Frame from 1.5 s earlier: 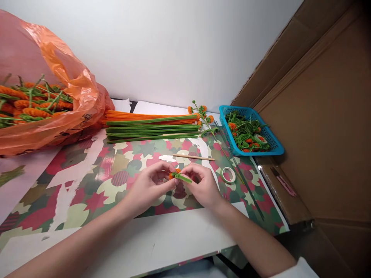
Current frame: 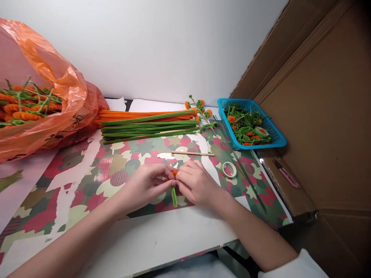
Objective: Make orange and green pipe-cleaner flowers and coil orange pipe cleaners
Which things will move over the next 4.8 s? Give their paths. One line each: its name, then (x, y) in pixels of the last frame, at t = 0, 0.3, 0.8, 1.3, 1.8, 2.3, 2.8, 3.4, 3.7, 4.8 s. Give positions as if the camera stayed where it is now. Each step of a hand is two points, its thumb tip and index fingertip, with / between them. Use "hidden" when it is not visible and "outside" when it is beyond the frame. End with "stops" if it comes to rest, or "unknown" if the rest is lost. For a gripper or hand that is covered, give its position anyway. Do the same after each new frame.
orange pipe-cleaner flower with green stem: (174, 176) (176, 171) (174, 169) (176, 169) (174, 170) (175, 168) (175, 168) (174, 171) stops
left hand: (176, 181)/(174, 186) (179, 172)/(172, 177) (176, 169)/(170, 173) (173, 167)/(171, 173) (175, 171)/(171, 176) (173, 171)/(172, 175) (171, 173)/(171, 175) (170, 176)/(174, 169) (174, 181)/(178, 170) (170, 176)/(175, 165)
right hand: (177, 180)/(179, 187) (182, 171)/(186, 181) (178, 173)/(182, 183) (182, 169)/(187, 181) (180, 170)/(182, 179) (178, 172)/(185, 186) (181, 169)/(176, 165) (180, 177)/(176, 177) (179, 178)/(178, 176) (176, 179)/(176, 169)

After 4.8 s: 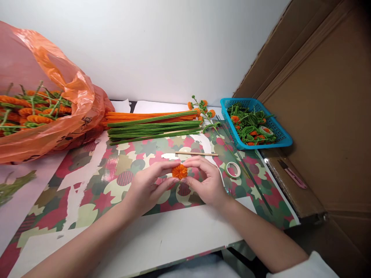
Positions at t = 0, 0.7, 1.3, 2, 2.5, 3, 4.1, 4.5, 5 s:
orange pipe-cleaner flower with green stem: (180, 171) (178, 170) (179, 172) (179, 172) (178, 171) (175, 177) (170, 191) (169, 191) (168, 188)
left hand: (175, 176)/(179, 165) (173, 172)/(179, 161) (181, 179)/(182, 168) (179, 177)/(181, 164) (177, 176)/(181, 164) (180, 179)/(182, 179) (182, 182)/(175, 190) (179, 185)/(173, 192) (175, 187)/(174, 197)
right hand: (181, 178)/(181, 169) (185, 172)/(185, 183) (186, 174)/(188, 183) (188, 171)/(191, 187) (187, 172)/(188, 184) (187, 178)/(189, 187) (184, 176)/(181, 180) (184, 176)/(182, 181) (182, 181)/(183, 189)

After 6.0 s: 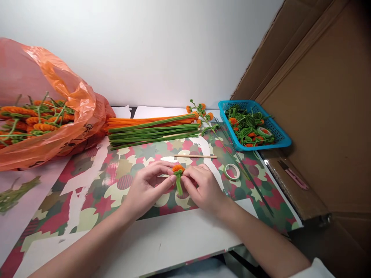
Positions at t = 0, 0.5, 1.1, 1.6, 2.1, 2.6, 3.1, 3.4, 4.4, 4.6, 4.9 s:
orange pipe-cleaner flower with green stem: (179, 171) (179, 170) (179, 175) (177, 171) (178, 173) (175, 171) (176, 183) (176, 182) (177, 179) stops
left hand: (175, 176)/(175, 179) (177, 175)/(175, 180) (179, 176)/(175, 183) (176, 174)/(176, 167) (180, 173)/(177, 177) (173, 168)/(172, 172) (177, 176)/(172, 183) (178, 178)/(176, 183) (178, 181)/(177, 182) (177, 182)/(178, 183) (178, 177)/(177, 181)
right hand: (184, 177)/(186, 187) (183, 173)/(186, 183) (184, 175)/(190, 185) (182, 175)/(184, 183) (183, 177)/(186, 186) (182, 177)/(188, 184) (180, 180)/(184, 191) (181, 181)/(183, 189) (180, 183)/(184, 190) (179, 183)/(182, 189) (181, 178)/(181, 185)

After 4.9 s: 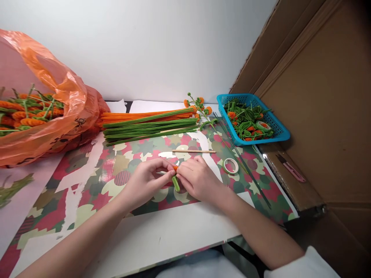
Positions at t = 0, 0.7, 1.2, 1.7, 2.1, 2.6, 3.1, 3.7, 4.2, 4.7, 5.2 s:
orange pipe-cleaner flower with green stem: (175, 171) (175, 167) (176, 169) (176, 168) (175, 170) (175, 174) (178, 166) (176, 167) (178, 172) (179, 164) (177, 168)
left hand: (176, 172)/(175, 176) (172, 168)/(173, 166) (174, 172)/(172, 175) (171, 173)/(174, 174) (169, 175)/(174, 168) (171, 175)/(176, 174) (174, 173)/(174, 165) (177, 175)/(176, 170) (174, 176)/(175, 176) (175, 174)/(170, 170) (170, 173)/(173, 172)
right hand: (179, 174)/(179, 180) (180, 171)/(183, 180) (182, 170)/(183, 179) (181, 169)/(184, 177) (178, 171)/(175, 165) (180, 175)/(176, 173) (186, 174)/(176, 174) (180, 172)/(177, 168) (184, 176)/(180, 176) (183, 171)/(182, 168) (179, 173)/(179, 171)

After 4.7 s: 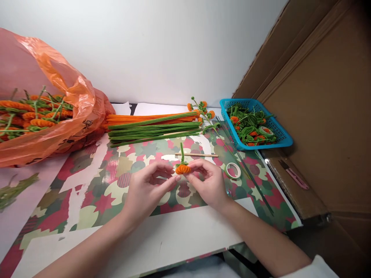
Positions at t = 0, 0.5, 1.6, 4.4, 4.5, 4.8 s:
orange pipe-cleaner flower with green stem: (183, 168) (180, 171) (179, 175) (165, 168) stops
left hand: (178, 177)/(174, 174) (174, 177)/(176, 175) (174, 178)/(175, 175) (159, 165)/(159, 165) (158, 165)/(159, 165) (149, 159)/(153, 156)

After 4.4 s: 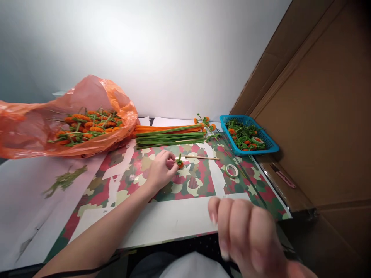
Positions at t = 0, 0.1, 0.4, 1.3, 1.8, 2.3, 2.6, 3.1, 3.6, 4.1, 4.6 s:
roll of green floral tape: (232, 171) (232, 171) (232, 171) (231, 169) (193, 167) (194, 169) (194, 170) (204, 172) (203, 174) (196, 173) (200, 176)
left hand: (175, 162)/(174, 162) (174, 162)/(175, 162) (167, 158)/(169, 156) (170, 157)/(171, 155) (190, 172)/(188, 170) (188, 172)/(186, 173) (187, 172)/(184, 176) (175, 170)/(172, 174) (172, 179)/(174, 176) (193, 182)/(190, 174) (192, 180)/(185, 186)

